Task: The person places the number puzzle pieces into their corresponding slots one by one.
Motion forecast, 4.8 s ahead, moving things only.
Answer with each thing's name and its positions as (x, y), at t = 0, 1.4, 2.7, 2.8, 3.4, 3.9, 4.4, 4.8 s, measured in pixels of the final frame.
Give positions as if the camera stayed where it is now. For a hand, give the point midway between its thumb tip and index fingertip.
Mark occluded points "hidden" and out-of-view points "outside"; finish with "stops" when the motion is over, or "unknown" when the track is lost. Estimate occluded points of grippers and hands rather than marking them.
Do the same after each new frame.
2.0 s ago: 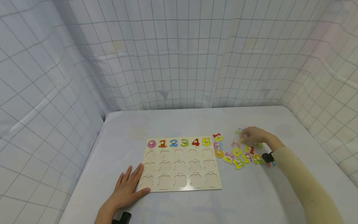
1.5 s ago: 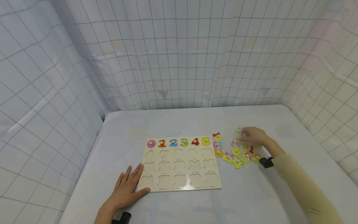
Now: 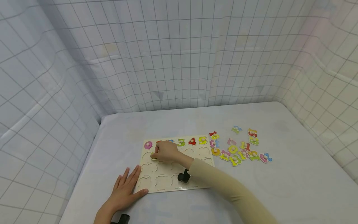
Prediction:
pink number 7 puzzle piece: (231, 142) (231, 142) (231, 142) (231, 142) (231, 142) (231, 141) (227, 137) (210, 137)
right hand: (149, 155) (142, 159) (181, 138) (190, 137) (223, 139) (224, 141) (222, 137) (206, 137)

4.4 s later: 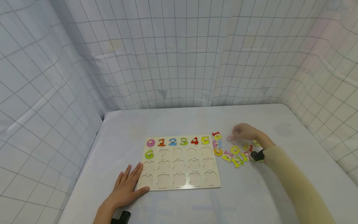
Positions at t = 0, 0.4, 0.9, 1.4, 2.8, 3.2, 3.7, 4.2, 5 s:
pink number 7 puzzle piece: (230, 138) (213, 137) (190, 139) (170, 147) (163, 153) stops
right hand: (225, 138) (209, 137) (184, 139) (166, 146) (160, 153) (160, 153) (167, 152) (202, 140) (230, 151)

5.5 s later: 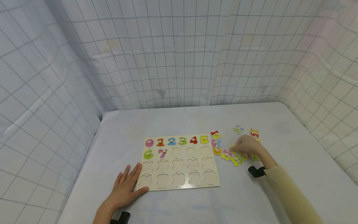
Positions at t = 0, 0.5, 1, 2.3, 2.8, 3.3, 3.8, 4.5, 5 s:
yellow number 8 puzzle piece: (233, 149) (223, 145) (194, 147) (177, 152) stops
right hand: (229, 151) (219, 145) (189, 148) (171, 153) (171, 153) (186, 145) (207, 145) (212, 152) (213, 152)

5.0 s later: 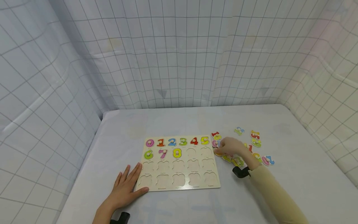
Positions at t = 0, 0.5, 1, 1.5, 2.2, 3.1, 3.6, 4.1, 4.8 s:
orange number 9 puzzle piece: (218, 152) (208, 150) (192, 150) stops
right hand: (213, 153) (202, 152) (187, 153) (186, 153) (186, 153) (189, 153) (206, 143) (210, 144) (215, 145)

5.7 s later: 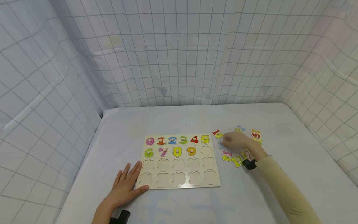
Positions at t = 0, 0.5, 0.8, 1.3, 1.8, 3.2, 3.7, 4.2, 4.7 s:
blue and pink number 10 puzzle piece: (223, 144) (212, 147) (206, 149) stops
yellow and red number 11 puzzle piece: hidden hidden hidden hidden hidden (249, 147) (248, 146) (245, 143) (216, 138)
right hand: (218, 144) (207, 146) (203, 148) (201, 151) (202, 151) (244, 148) (242, 149) (238, 145) (210, 142)

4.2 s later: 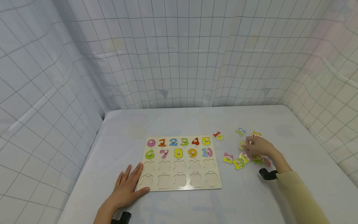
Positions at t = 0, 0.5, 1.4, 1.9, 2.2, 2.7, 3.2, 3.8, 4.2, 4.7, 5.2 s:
yellow and red number 11 puzzle piece: (246, 145) (217, 140) (156, 165) (148, 167) stops
right hand: (239, 147) (211, 143) (153, 165) (144, 168) (143, 167) (143, 168) (146, 169) (200, 135) (230, 127) (236, 131) (234, 131)

